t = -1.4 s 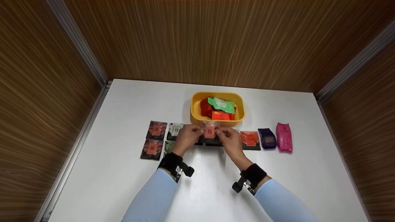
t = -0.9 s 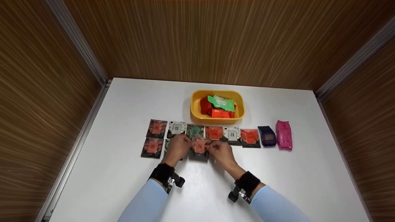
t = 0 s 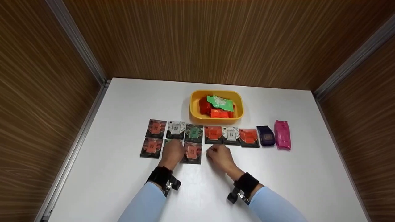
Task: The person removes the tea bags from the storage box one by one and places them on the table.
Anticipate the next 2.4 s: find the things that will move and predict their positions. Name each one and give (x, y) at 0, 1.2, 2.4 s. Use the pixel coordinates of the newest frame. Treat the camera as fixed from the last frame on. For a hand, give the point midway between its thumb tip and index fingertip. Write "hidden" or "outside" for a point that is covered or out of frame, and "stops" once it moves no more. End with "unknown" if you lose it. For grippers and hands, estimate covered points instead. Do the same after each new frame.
left hand: (186, 149) (195, 138) (214, 114)
right hand: (211, 151) (217, 142) (229, 108)

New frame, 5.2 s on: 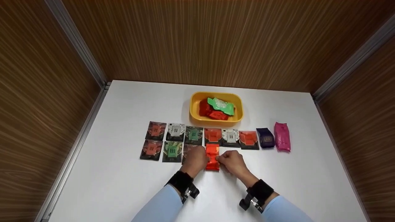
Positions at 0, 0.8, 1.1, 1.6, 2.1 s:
left hand: (210, 158) (209, 156) (208, 156) (207, 136) (211, 118)
right hand: (221, 158) (221, 158) (221, 157) (226, 140) (225, 119)

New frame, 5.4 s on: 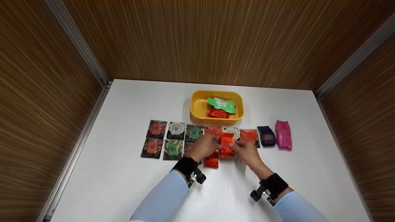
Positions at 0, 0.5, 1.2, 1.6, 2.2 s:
shiny red tea packet: (227, 145) (226, 155) stops
left hand: (224, 144) (220, 154) (219, 154) (218, 137) (214, 112)
right hand: (234, 144) (234, 154) (233, 154) (237, 141) (230, 114)

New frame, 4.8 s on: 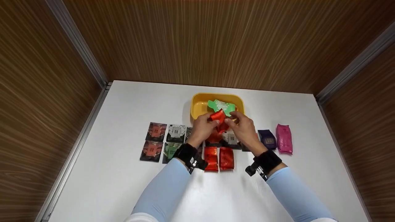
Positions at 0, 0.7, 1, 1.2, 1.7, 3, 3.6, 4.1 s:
shiny red tea packet: hidden (227, 145) (234, 149) (239, 152) (244, 159) stops

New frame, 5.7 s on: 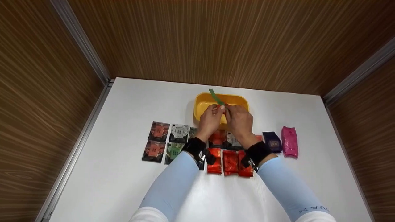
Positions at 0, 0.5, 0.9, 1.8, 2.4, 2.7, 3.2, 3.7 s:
light green tea pouch: hidden (226, 114) (240, 137) (267, 175) (264, 175) (262, 177) stops

